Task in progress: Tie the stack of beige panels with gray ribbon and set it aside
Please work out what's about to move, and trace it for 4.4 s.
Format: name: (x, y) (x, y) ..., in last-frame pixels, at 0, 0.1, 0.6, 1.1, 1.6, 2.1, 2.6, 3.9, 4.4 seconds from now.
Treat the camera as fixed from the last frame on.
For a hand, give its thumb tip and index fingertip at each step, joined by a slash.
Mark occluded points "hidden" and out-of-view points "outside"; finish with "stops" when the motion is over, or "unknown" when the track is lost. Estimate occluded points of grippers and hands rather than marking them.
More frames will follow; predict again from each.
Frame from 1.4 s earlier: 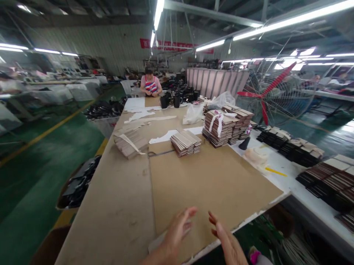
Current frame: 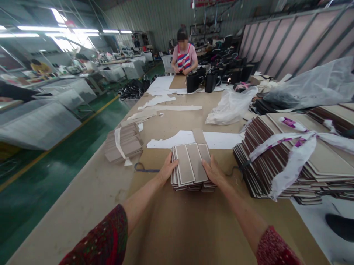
gray ribbon: (148, 169) (148, 169) (148, 169) (148, 169) (165, 168) (165, 163) (167, 158) (196, 157) (195, 152)
left hand: (178, 160)/(172, 152) (179, 160)/(171, 152) (177, 160)/(171, 152) (165, 166)/(163, 158) (159, 165)/(159, 167) (162, 154)/(161, 155) (165, 146)/(165, 147) (193, 158)/(192, 153) (192, 157)/(193, 154)
right hand: (204, 159)/(212, 155) (202, 161)/(212, 155) (203, 159)/(212, 156) (228, 167)/(228, 163) (229, 166)/(228, 166) (217, 154)/(219, 156) (215, 148)/(216, 149) (198, 154)/(197, 156) (191, 153)/(191, 157)

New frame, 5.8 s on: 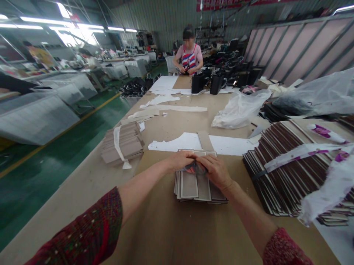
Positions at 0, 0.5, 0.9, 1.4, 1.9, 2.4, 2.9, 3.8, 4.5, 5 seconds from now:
gray ribbon: (196, 166) (198, 166) (200, 168) (207, 171) (204, 170) (206, 167) (201, 167) (198, 169) (198, 167) (200, 169)
left hand: (198, 162)/(202, 163) (191, 162)/(193, 166) (195, 164)/(193, 167) (201, 164)/(197, 167) (197, 165)/(196, 169) (198, 163)/(197, 169) (199, 166)/(196, 171) (201, 162)/(198, 167) (187, 164)/(187, 168) (197, 161)/(201, 158)
right hand: (198, 164)/(195, 161) (207, 169)/(203, 166) (208, 170)/(207, 169) (211, 171)/(210, 172) (203, 167)/(202, 169) (201, 162)/(202, 166) (200, 165)/(203, 162) (198, 169)/(196, 170) (199, 165)/(198, 166) (201, 168)/(200, 168)

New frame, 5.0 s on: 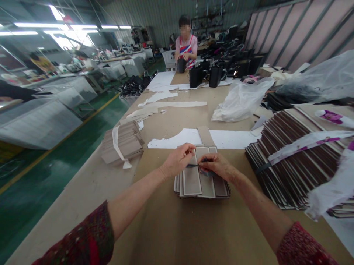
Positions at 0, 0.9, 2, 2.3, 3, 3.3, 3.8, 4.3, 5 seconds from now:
left hand: (195, 158)/(199, 153) (198, 166)/(204, 152) (198, 165)/(201, 150) (197, 165)/(200, 150) (197, 162)/(202, 157) (199, 162)/(205, 161) (197, 163)/(203, 157) (199, 162)/(205, 162) (195, 162)/(197, 162)

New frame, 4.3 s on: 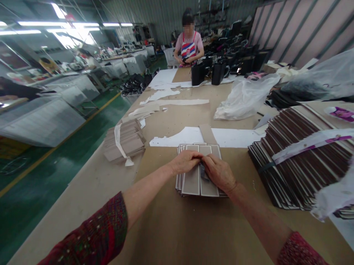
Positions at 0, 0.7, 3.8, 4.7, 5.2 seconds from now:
left hand: (201, 160)/(208, 161) (197, 160)/(199, 161) unknown

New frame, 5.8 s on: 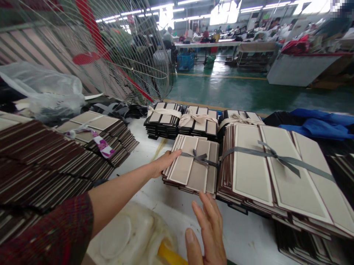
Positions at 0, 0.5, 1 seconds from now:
stack of beige panels: (171, 178) (138, 221) hidden
gray ribbon: (173, 171) (141, 209) hidden
right hand: (192, 227)/(193, 204) outside unknown

